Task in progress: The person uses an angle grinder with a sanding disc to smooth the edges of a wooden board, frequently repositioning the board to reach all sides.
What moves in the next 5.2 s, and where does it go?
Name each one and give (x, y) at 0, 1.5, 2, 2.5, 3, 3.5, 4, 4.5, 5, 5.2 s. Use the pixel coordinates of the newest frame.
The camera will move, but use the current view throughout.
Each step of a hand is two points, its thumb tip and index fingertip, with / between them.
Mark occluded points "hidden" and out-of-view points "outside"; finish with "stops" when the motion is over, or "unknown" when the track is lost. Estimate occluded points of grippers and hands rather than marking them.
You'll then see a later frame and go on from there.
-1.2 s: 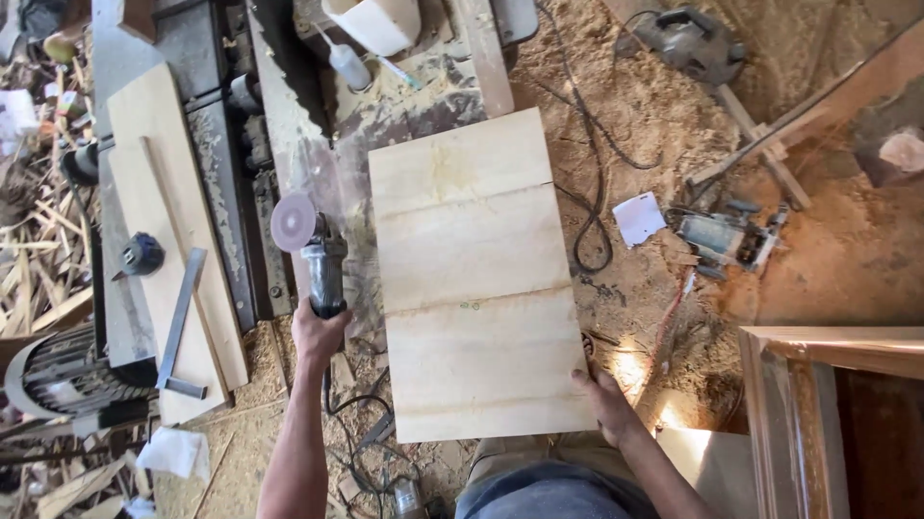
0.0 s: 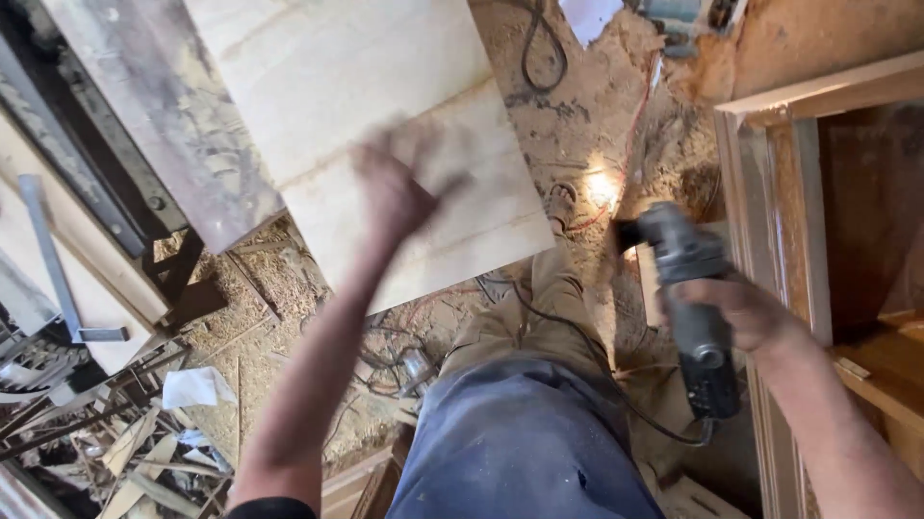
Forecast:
gray angle grinder with sanding disc: (693, 306) (631, 318) (624, 325) (623, 320) (614, 295) (605, 263) (596, 224) (618, 315) (619, 321) (615, 306)
left hand: (470, 183)/(435, 135) (445, 159)/(385, 89) (443, 139)/(383, 76) stops
right hand: (682, 293)/(659, 255) (617, 303)/(605, 301) (606, 308)/(594, 309) (606, 305)/(595, 309) (597, 280)/(583, 283) (587, 250)/(575, 256) (579, 216)/(568, 221) (601, 302)/(584, 301) (601, 305)/(588, 309) (598, 289)/(584, 293)

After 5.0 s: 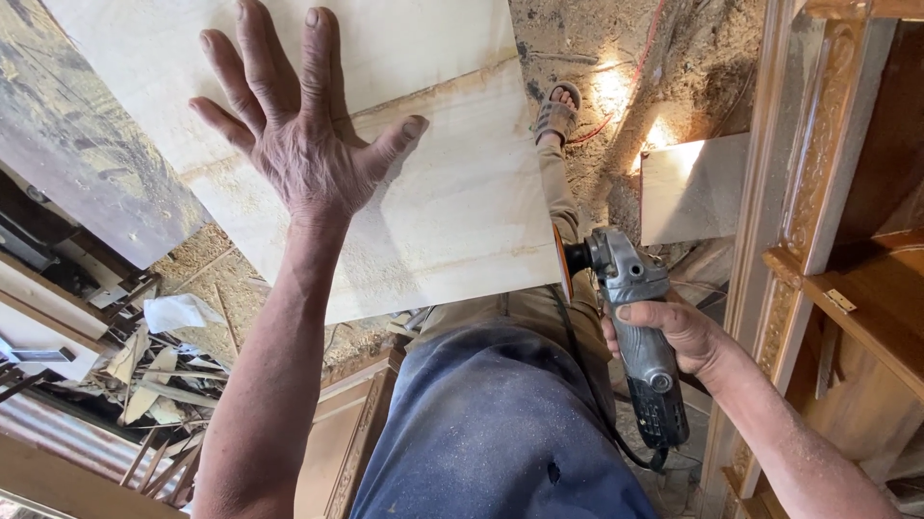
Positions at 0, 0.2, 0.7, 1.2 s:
gray angle grinder with sanding disc: (640, 332) (637, 316) (630, 266) (788, 242)
pale rectangular wooden board: (326, 72) (325, 72) (315, 63) (288, 64)
left hand: (427, 117)/(318, 16) (426, 120)/(316, 19) (422, 118)/(314, 17) (465, 189)/(411, 90)
right hand: (622, 316)/(602, 308) (620, 299)/(601, 292) (611, 250)/(590, 244) (795, 190)/(745, 188)

